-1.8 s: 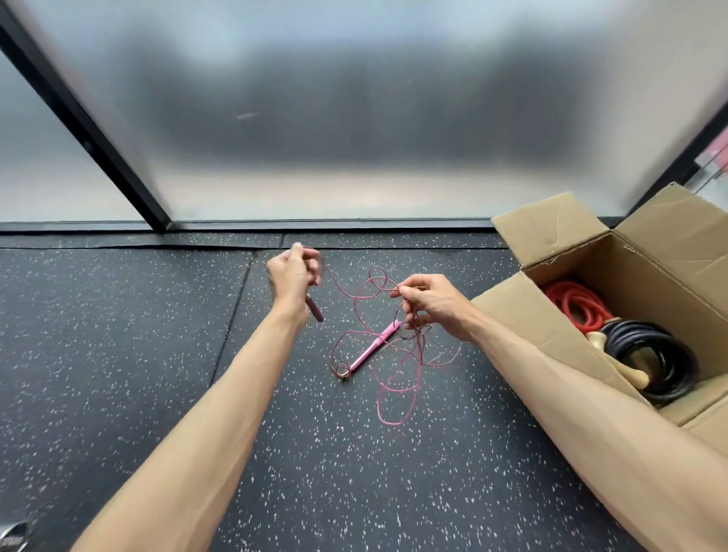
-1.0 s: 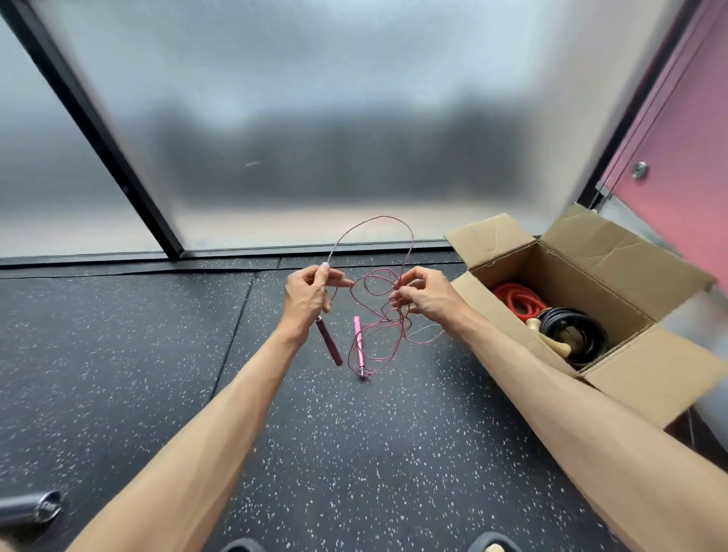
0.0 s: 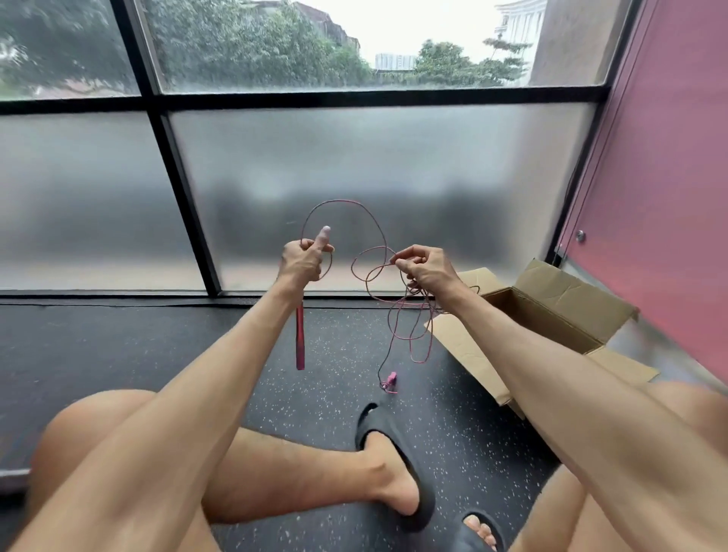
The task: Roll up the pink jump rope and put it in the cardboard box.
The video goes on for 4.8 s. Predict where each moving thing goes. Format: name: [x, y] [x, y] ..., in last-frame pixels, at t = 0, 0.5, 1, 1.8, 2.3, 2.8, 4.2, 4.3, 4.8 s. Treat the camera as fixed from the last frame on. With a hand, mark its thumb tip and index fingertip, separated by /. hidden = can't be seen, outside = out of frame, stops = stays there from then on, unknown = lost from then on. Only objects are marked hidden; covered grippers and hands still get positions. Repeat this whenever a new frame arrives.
pink jump rope: [381, 279] [406, 284] [429, 323] [404, 336] [377, 320] [374, 320] [374, 314] [331, 313] [307, 356]
left hand: [331, 231]/[335, 252] [349, 252]/[359, 269] [358, 326]/[348, 319] [397, 307]/[393, 322] [363, 292]/[363, 304] [355, 301]/[361, 310] [233, 301]/[244, 296] [216, 308]/[228, 300] [270, 314]/[283, 321]
right hand: [394, 264]/[392, 264] [419, 263]/[419, 267] [446, 288]/[443, 289] [433, 292]/[428, 299] [469, 323]/[462, 315] [381, 346]/[379, 344] [529, 345]/[520, 345] [548, 351]/[537, 348] [482, 335]/[479, 337]

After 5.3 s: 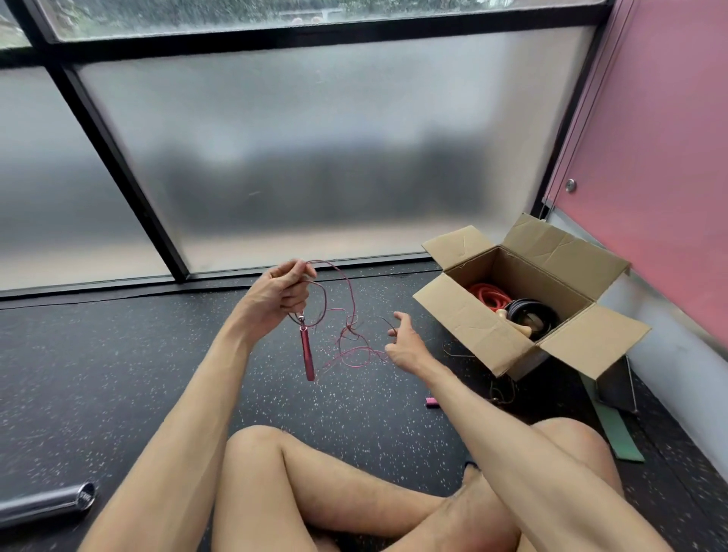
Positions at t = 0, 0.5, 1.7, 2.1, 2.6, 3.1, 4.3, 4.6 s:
pink jump rope: [345, 332] [338, 336] [326, 339] [323, 346] [346, 408] [363, 365] [399, 330] [378, 337]
left hand: [306, 266]/[316, 277] [296, 226]/[307, 236] [176, 340]/[169, 331] [188, 315]/[203, 311] [262, 329]/[276, 337] [341, 322]/[345, 349] [369, 310]/[371, 327] [370, 287]/[368, 303]
right hand: [394, 349]/[393, 318] [357, 371]/[356, 339] [526, 348]/[530, 341] [507, 333]/[501, 331] [403, 330]/[403, 347] [397, 272]/[395, 285] [450, 248]/[440, 254] [409, 279]/[405, 294]

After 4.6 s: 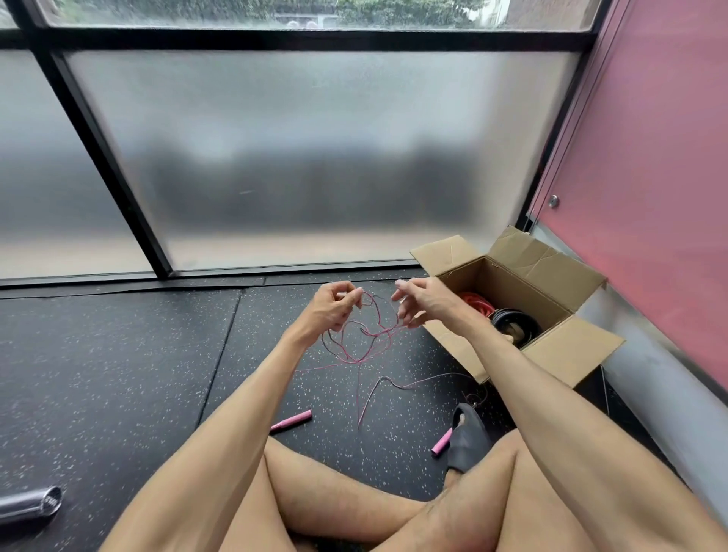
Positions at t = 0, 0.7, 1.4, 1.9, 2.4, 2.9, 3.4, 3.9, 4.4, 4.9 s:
pink jump rope: [366, 341] [368, 301] [381, 331] [398, 372] [373, 390] [372, 395] [364, 404] [368, 389] [384, 393] [374, 391]
left hand: [361, 291]/[358, 307] [340, 303]/[364, 331] [210, 323]/[220, 324] [285, 293]/[296, 300] [342, 317]/[337, 334] [294, 433]/[292, 426] [322, 364]/[320, 368] [299, 329]/[301, 328] [309, 364]/[307, 356] [344, 324]/[347, 327]
right hand: [398, 285]/[395, 299] [406, 258]/[408, 272] [523, 327]/[523, 334] [449, 332]/[447, 326] [349, 326]/[350, 338] [378, 349]/[370, 351] [373, 360]/[367, 352] [351, 327]/[346, 358] [357, 325]/[354, 341] [348, 324]/[351, 323]

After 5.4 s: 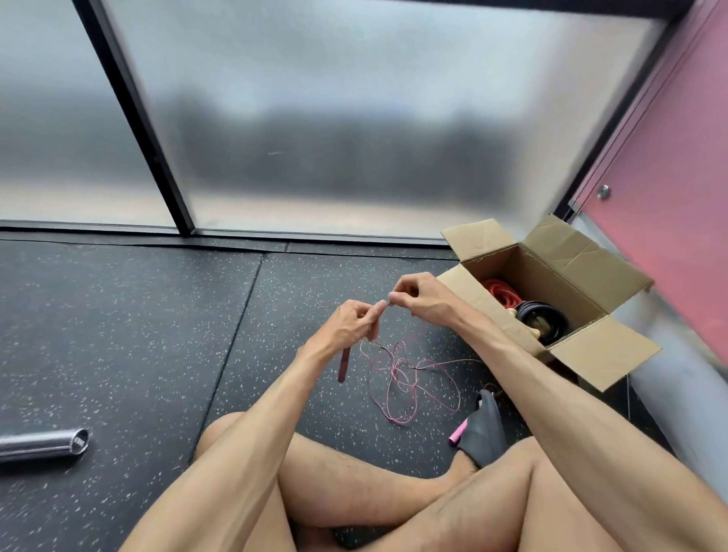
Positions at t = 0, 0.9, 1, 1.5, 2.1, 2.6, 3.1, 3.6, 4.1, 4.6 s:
pink jump rope: [396, 370] [405, 368] [406, 367] [387, 342] [395, 357] [384, 347] [367, 342] [391, 361] [369, 342] [369, 334]
left hand: [384, 301]/[375, 337] [393, 277]/[399, 297] [395, 276]/[398, 295] [349, 239]/[365, 234] [365, 282]/[370, 290] [371, 273]/[384, 286] [344, 246]/[356, 246] [368, 295]/[366, 324] [368, 290]/[348, 311] [359, 280]/[353, 308]
right hand: [388, 295]/[392, 304] [412, 272]/[412, 291] [413, 274]/[412, 292] [387, 334]/[392, 337] [383, 302]/[388, 302] [398, 275]/[402, 285] [369, 329]/[372, 335] [382, 303]/[387, 303] [394, 294]/[401, 293] [394, 290]/[388, 296]

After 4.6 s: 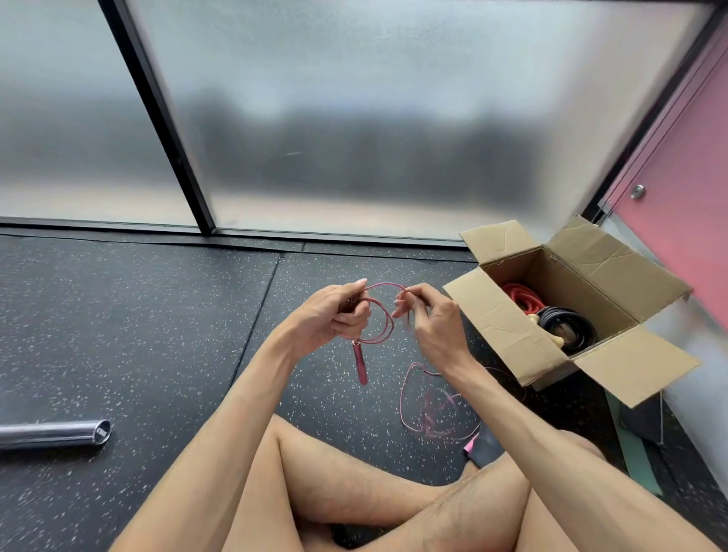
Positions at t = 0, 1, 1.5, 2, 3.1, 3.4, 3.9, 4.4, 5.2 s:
pink jump rope: [379, 339] [365, 343] [361, 336] [378, 356] [363, 324] [356, 324] [358, 310] [371, 315] [354, 288]
left hand: [370, 284]/[363, 313] [347, 274]/[342, 286] [324, 246]/[338, 249] [363, 291]/[364, 322] [329, 240]/[346, 245] [341, 251]/[341, 262] [353, 276]/[344, 312] [361, 264]/[347, 297] [321, 243]/[344, 240]
right hand: [406, 295]/[400, 301] [387, 305]/[385, 314] [367, 347]/[376, 346] [385, 303]/[391, 307] [376, 339]/[387, 337] [377, 338]/[384, 346] [397, 288]/[400, 294] [407, 272]/[409, 294] [402, 311]/[411, 318]

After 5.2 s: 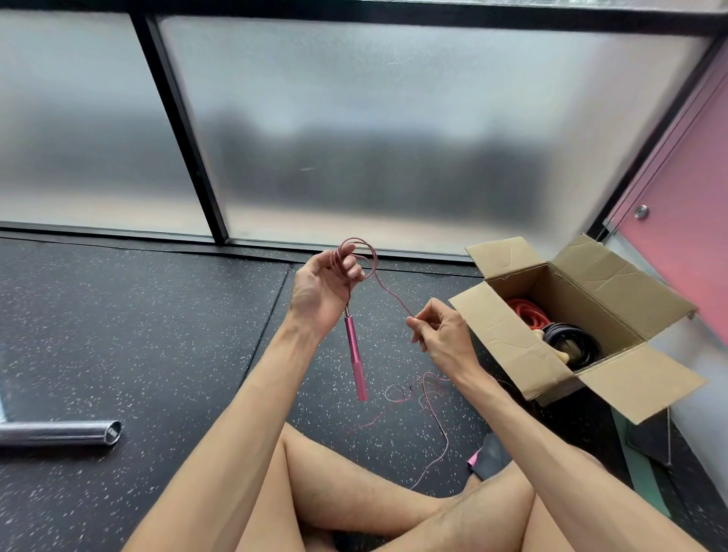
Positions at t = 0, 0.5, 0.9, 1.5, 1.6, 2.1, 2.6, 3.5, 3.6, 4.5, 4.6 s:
pink jump rope: [364, 296] [360, 302] [368, 323] [378, 324] [382, 315] [364, 298] [355, 322] [349, 332] [350, 328] [354, 284] [350, 285]
left hand: [333, 253]/[356, 251] [355, 277]/[360, 286] [355, 305]/[351, 321] [370, 279]/[361, 311] [368, 271]/[375, 299] [339, 249]/[358, 249] [357, 292]/[353, 306] [344, 295]/[338, 330] [343, 289]/[337, 325] [365, 280]/[365, 288] [361, 287]/[358, 295]
right hand: [409, 320]/[418, 327] [381, 334]/[394, 342] [402, 318]/[410, 318] [412, 298]/[413, 309] [407, 301]/[406, 316] [377, 329]/[373, 338] [394, 338]/[404, 336] [416, 305]/[418, 312] [412, 309]/[414, 316] [376, 334]/[379, 335] [380, 333]/[388, 333]

